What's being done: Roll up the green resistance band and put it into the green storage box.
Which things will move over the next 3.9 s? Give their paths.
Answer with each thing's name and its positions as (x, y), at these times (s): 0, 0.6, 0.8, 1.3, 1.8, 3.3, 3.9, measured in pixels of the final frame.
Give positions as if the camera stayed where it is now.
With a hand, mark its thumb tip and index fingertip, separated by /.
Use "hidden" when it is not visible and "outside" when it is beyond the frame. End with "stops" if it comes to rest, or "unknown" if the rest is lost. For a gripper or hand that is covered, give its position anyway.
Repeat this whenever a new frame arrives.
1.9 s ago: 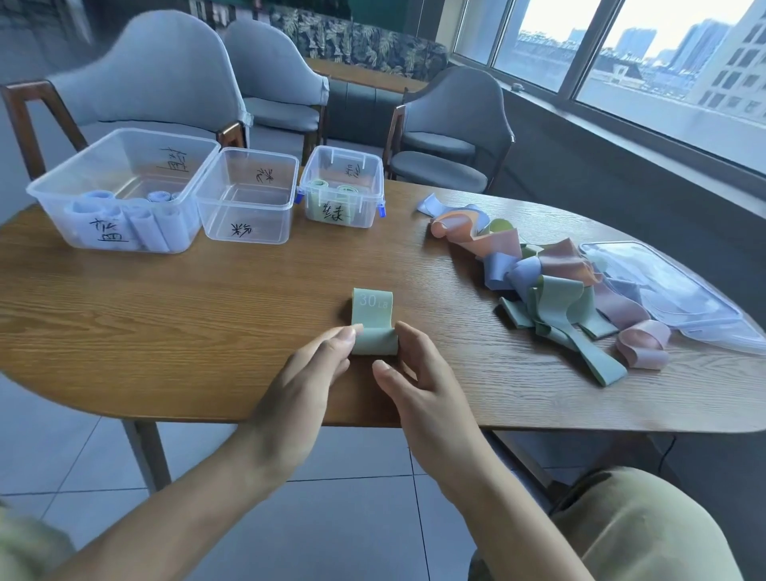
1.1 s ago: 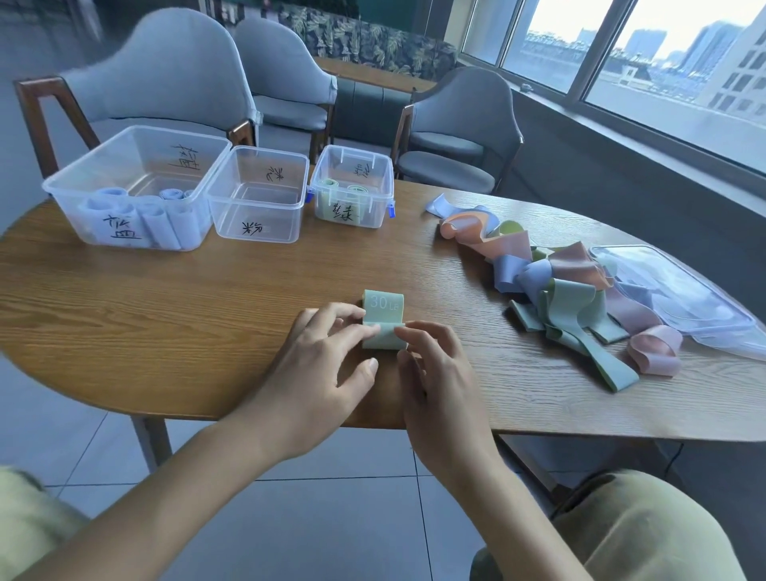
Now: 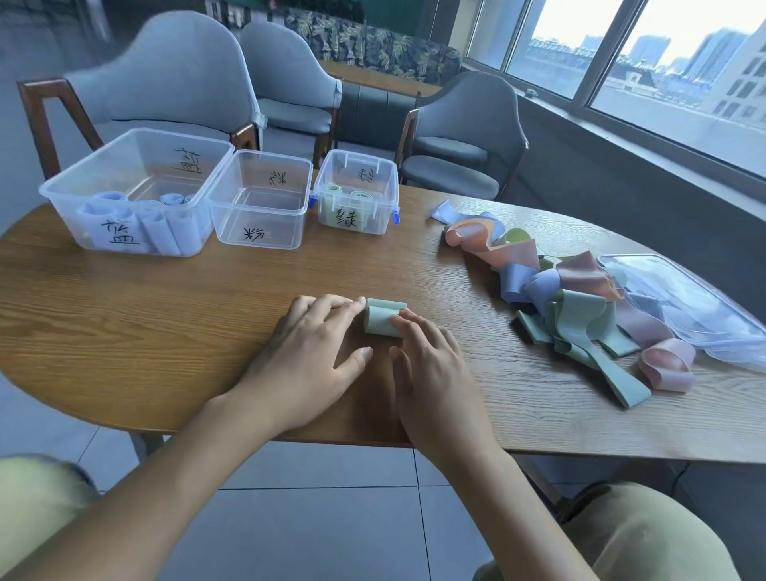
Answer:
green resistance band: (384, 317) (384, 311) (385, 304) (386, 290) (384, 288) (380, 197) (393, 178)
left hand: (372, 342)/(365, 292) (351, 343)/(347, 297) (349, 342)/(347, 299) (347, 338)/(346, 299) (343, 326)/(337, 286) (334, 315)/(317, 280) (329, 331)/(314, 321)
right hand: (400, 353)/(395, 321) (405, 331)/(392, 305) (404, 323)/(391, 299) (394, 303)/(383, 279) (391, 297)/(387, 272) (382, 189)/(381, 177) (394, 171)/(398, 160)

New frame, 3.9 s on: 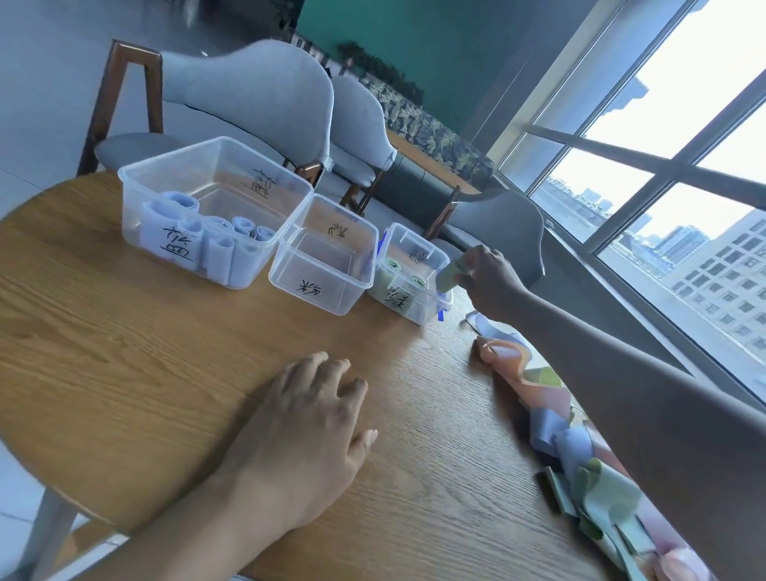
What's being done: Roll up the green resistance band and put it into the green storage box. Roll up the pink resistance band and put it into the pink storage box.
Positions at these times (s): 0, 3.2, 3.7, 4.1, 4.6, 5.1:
green resistance band: (451, 276) (423, 304) stops
pink resistance band: (519, 376) hidden (512, 376) (489, 368) (425, 408) (412, 444)

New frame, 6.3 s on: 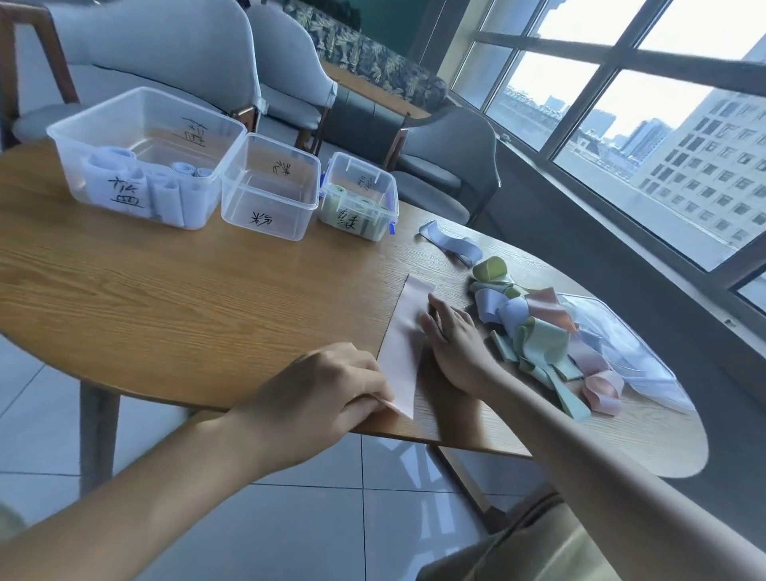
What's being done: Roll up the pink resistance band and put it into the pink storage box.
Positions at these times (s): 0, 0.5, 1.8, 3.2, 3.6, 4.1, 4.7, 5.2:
pink resistance band: (403, 345) (402, 347) (410, 343) (409, 338) (412, 333) (410, 331) (409, 330) (406, 326)
left hand: (383, 403)/(391, 406) (400, 420)/(396, 413) (397, 420)/(388, 415) (399, 419)/(391, 414) (408, 400)/(394, 405) (399, 399)/(397, 394) (388, 399)/(384, 397) (382, 395)/(383, 374)
right hand: (424, 315)/(431, 297) (408, 300)/(414, 282) (424, 424)/(427, 425) (419, 419)/(421, 428) (415, 407)/(418, 414) (417, 396)/(416, 390) (426, 396)/(424, 401) (419, 402)/(408, 380)

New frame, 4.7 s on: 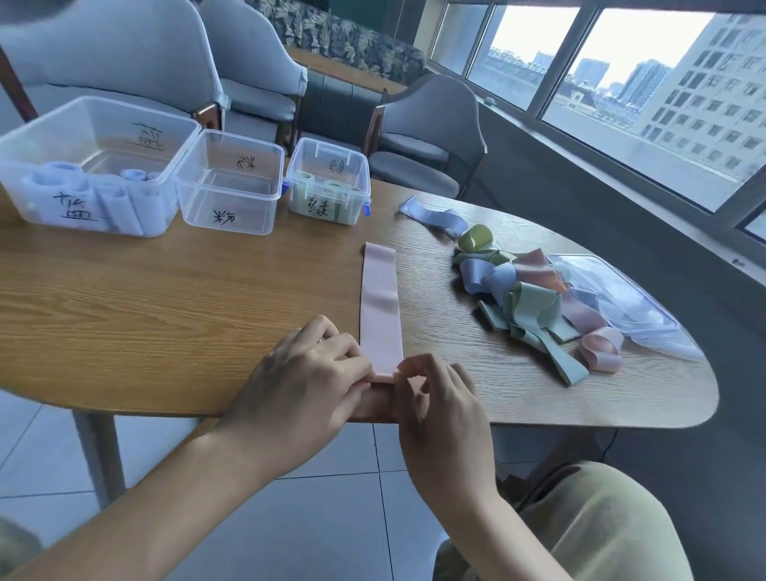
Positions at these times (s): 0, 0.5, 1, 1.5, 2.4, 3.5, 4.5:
pink resistance band: (381, 311) (378, 307) (375, 303) (374, 297) (375, 287) (373, 272) (373, 262)
left hand: (365, 384)/(362, 382) (361, 381)/(361, 359) (349, 371)/(342, 334) (348, 371)/(340, 340) stops
right hand: (405, 377)/(403, 382) (398, 384)/(387, 362) (394, 378)/(387, 354) (389, 362)/(388, 338) (381, 338)/(385, 309) (378, 310)/(369, 294) (374, 282)/(361, 276)

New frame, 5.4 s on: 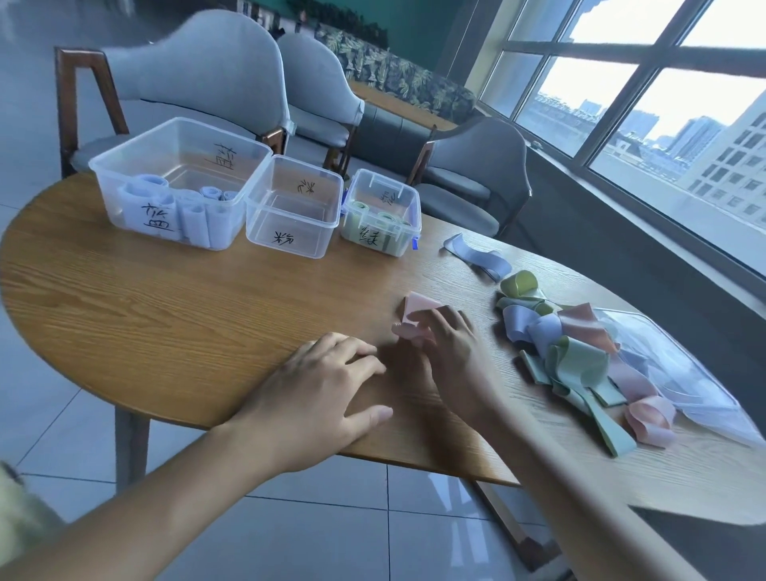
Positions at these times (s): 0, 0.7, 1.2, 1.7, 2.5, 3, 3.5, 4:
pink resistance band: (415, 319) (422, 381) (428, 379) (432, 384) (440, 386) (442, 388) (436, 384) (434, 379)
left hand: (394, 405)/(388, 366) (394, 417)/(384, 370) (407, 414)/(417, 397) (416, 415)/(411, 382) (429, 419)/(406, 358) (424, 416)/(401, 357) (415, 409)/(417, 371) (390, 406)/(379, 375)
right hand: (424, 339)/(403, 320) (424, 414)/(401, 396) (429, 406)/(428, 376) (441, 416)/(446, 381) (443, 431)/(449, 391) (452, 429)/(466, 388) (448, 420)/(439, 403) (448, 422)/(445, 411)

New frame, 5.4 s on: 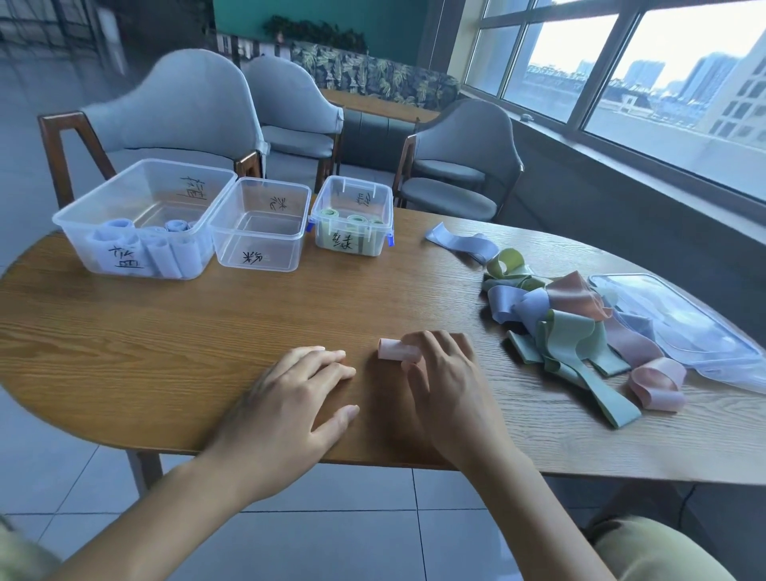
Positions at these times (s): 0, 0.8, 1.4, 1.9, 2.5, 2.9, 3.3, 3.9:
pink resistance band: (397, 350) (393, 336) (359, 350) (352, 341) (313, 243) (264, 198) (235, 217) (231, 244)
left hand: (355, 406)/(356, 374) (352, 390)/(348, 360) (343, 367)/(332, 352) (334, 356)/(327, 348) (315, 363)/(305, 326) (312, 364)/(304, 332) (311, 359)/(301, 325) (312, 363)/(302, 332)
right hand: (416, 363)/(408, 354) (405, 350)/(392, 332) (373, 353)/(353, 334) (374, 336)/(357, 318) (329, 231)/(325, 224) (274, 183)/(269, 177) (239, 207)/(234, 197) (246, 221)/(229, 229)

